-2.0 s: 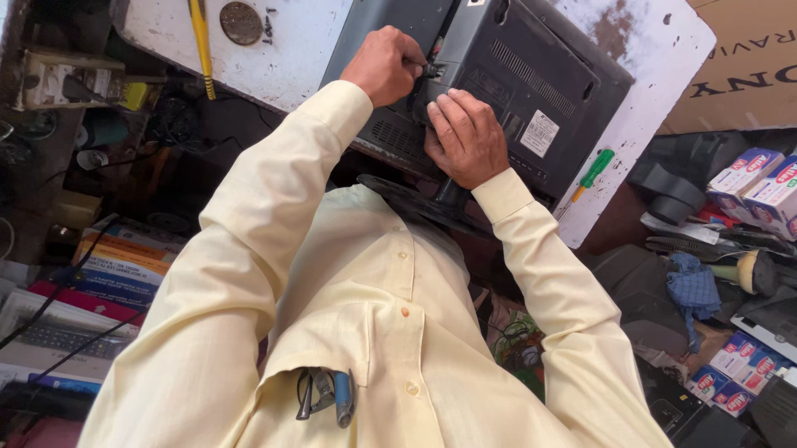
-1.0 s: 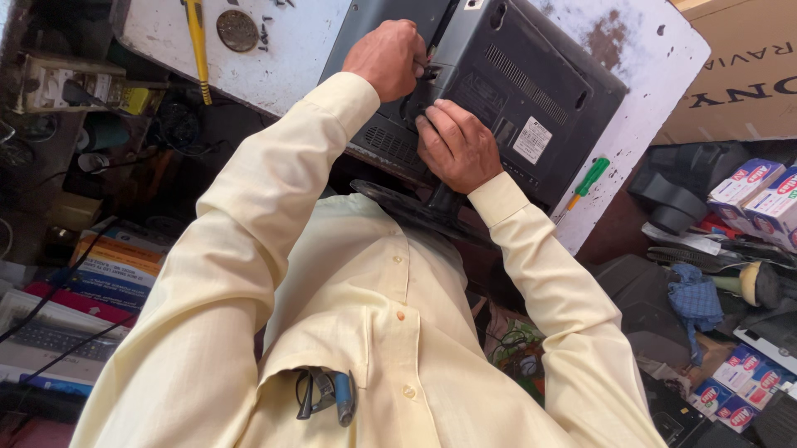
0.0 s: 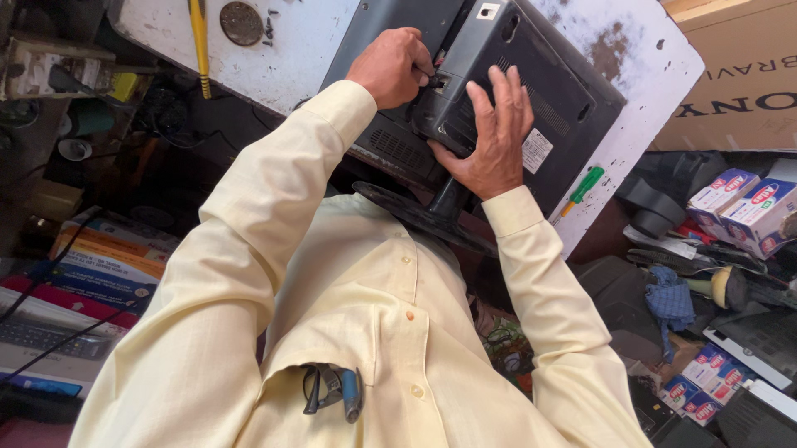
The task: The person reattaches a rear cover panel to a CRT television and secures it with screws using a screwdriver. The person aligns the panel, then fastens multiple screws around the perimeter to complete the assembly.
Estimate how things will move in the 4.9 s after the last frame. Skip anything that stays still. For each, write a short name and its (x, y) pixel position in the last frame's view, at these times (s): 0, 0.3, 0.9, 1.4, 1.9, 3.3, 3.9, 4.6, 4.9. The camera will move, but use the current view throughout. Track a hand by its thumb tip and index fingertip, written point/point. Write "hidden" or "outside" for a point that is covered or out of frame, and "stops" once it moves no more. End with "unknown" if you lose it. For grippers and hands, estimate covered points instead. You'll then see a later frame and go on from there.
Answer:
dark grey TV rear cover panel: (518, 102) (517, 98) (516, 94) (512, 94) (503, 93) (500, 90) (498, 95) (511, 89) (511, 91)
left hand: (421, 77)/(431, 69) (416, 77)/(429, 72) (419, 72)/(429, 68) (423, 69)/(430, 62) (417, 69)/(428, 64) (411, 75)/(425, 77) (412, 78)/(428, 78) (412, 140)/(433, 65) (423, 154)/(427, 61)
right hand: (434, 142)/(472, 83) (435, 139)/(454, 111) (458, 124)/(532, 46) (510, 18)/(528, 18) (508, 16)/(530, 10) (506, 10)/(524, 8) (516, 1)/(527, 7) (505, 40)/(522, 11) (507, 14)/(517, 6)

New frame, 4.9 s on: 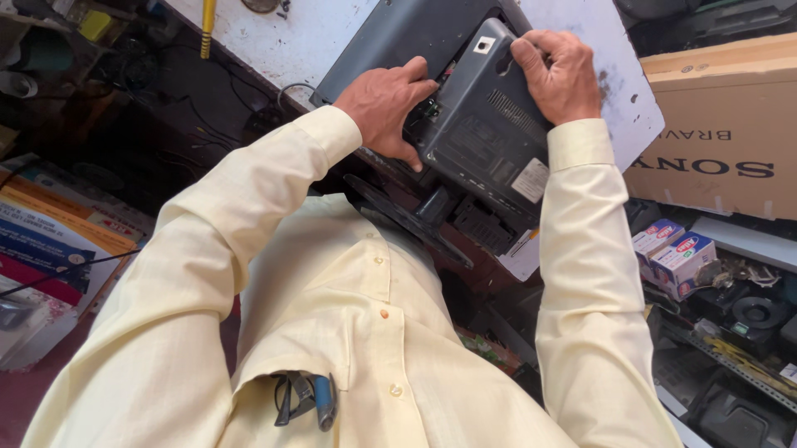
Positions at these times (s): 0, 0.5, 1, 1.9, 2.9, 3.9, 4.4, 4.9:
dark grey TV rear cover panel: (507, 123) (506, 109) (503, 108) (505, 107) (494, 107) (503, 116) (480, 147) (480, 158)
left hand: (413, 169)/(431, 78) (415, 157)/(427, 83) (417, 91)/(433, 86) (431, 87)/(427, 91) (456, 106)/(426, 99) (455, 101)/(410, 82) (438, 108)/(414, 95) (443, 116)/(429, 106)
right hand: (516, 50)/(524, 43) (528, 40)/(534, 26) (526, 40)/(532, 22) (523, 37)/(531, 28) (512, 27)/(521, 29) (515, 37)/(531, 46) unknown

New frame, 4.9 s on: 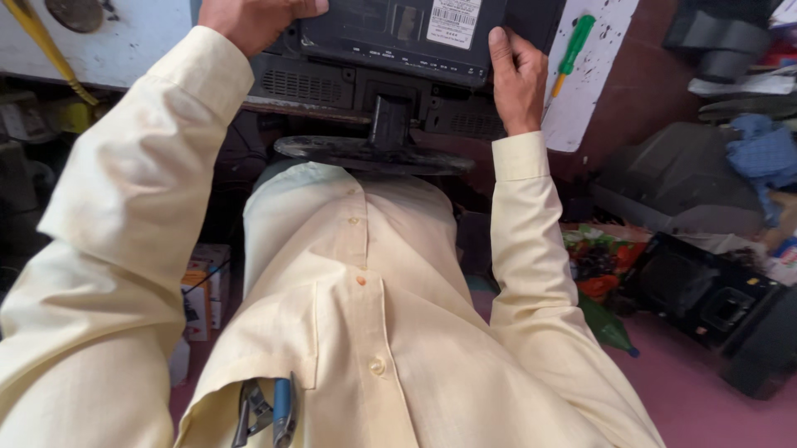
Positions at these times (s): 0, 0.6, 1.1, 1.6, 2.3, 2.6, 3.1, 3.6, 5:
dark grey TV rear cover panel: (398, 25) (406, 23) (397, 7) (378, 30) outside outside outside outside (378, 17)
grey speaker module with grille: (300, 85) (300, 85) (300, 85) (300, 85) (300, 85) (260, 87) (259, 77) (256, 79) (262, 99)
left hand: (320, 1)/(305, 1) (318, 10)/outside (304, 1)/outside (279, 11)/outside unknown
right hand: (493, 38)/(482, 49) (490, 36)/(490, 32) (491, 42)/(494, 38) (484, 37)/(480, 48) (481, 29)/(475, 45) (481, 32)/(475, 47) (482, 32)/(477, 52) (478, 30)/(473, 55) (474, 43)/(472, 57)

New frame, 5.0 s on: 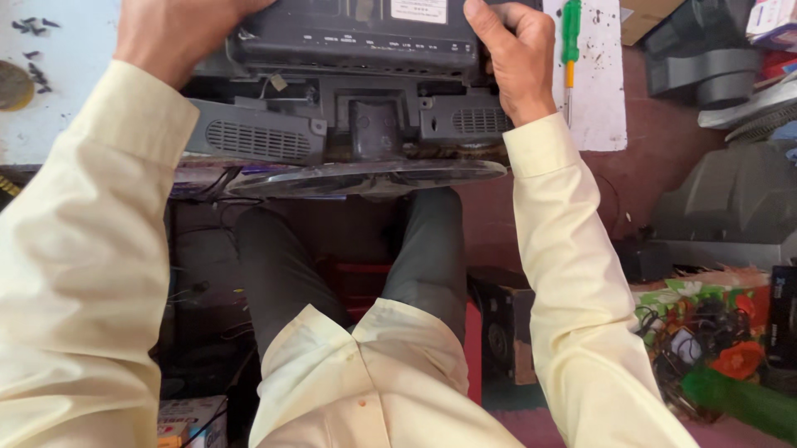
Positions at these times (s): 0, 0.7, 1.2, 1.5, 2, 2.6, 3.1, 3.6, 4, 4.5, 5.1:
dark grey TV rear cover panel: (359, 20) (351, 11) (346, 13) (357, 17) (346, 13) (347, 4) (354, 13) (351, 2) (354, 6) stops
left hand: outside outside outside outside outside outside (260, 10)/(246, 4) (251, 2)/outside (266, 91)/outside (247, 71)/(198, 11) (245, 77)/(197, 4)
right hand: (471, 2)/(473, 36) outside/(484, 42) outside/(469, 38) outside/(477, 45) outside/(475, 34) outside/(468, 26) outside/(478, 44) outside/(483, 40) outside/(478, 37) outside/(470, 29) outside/(467, 21)

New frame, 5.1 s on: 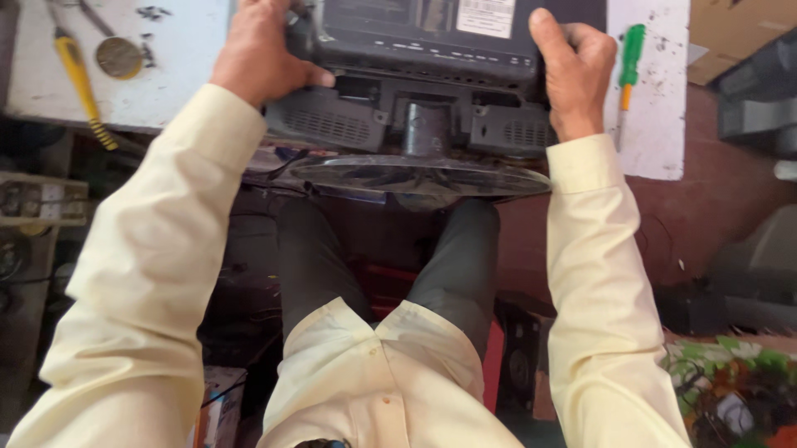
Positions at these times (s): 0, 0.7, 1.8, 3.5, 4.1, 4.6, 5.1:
dark grey TV rear cover panel: (430, 27) (429, 32) (431, 30) (442, 20) (444, 10) (456, 21) outside
left hand: (324, 79)/(296, 13) (356, 20)/(344, 13) (359, 25)/outside (349, 68)/outside (362, 9)/outside outside outside
right hand: (540, 20)/(535, 47) (541, 21)/(544, 69) (534, 24)/(540, 25) (504, 76)/(547, 14) outside outside outside

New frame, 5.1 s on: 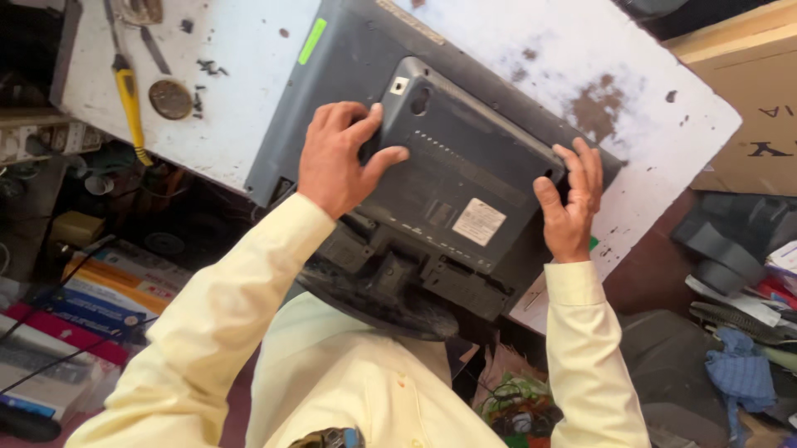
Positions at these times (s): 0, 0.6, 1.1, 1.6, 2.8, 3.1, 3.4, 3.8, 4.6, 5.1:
grey speaker module with grille: (341, 246) (341, 246) (341, 246) (341, 246) (334, 224) (333, 223) (332, 225) (337, 226) stops
left hand: (407, 154)/(377, 109) (261, 183)/(243, 176) (302, 239)/(275, 223) (312, 250)/(288, 234) (325, 231)/(329, 229) (324, 231)/(328, 228) (324, 233)/(326, 228) (323, 233)/(324, 229) (326, 237)/(328, 230) (314, 232)/(303, 234)
right hand: (538, 179)/(556, 149) (384, 240)/(397, 194) (380, 226)/(391, 180) (383, 230)/(399, 185) (349, 261)/(355, 229) (350, 259)/(358, 228) (351, 259)/(360, 231) (356, 269)/(374, 243) (371, 266)/(380, 251) (353, 264)/(369, 244)

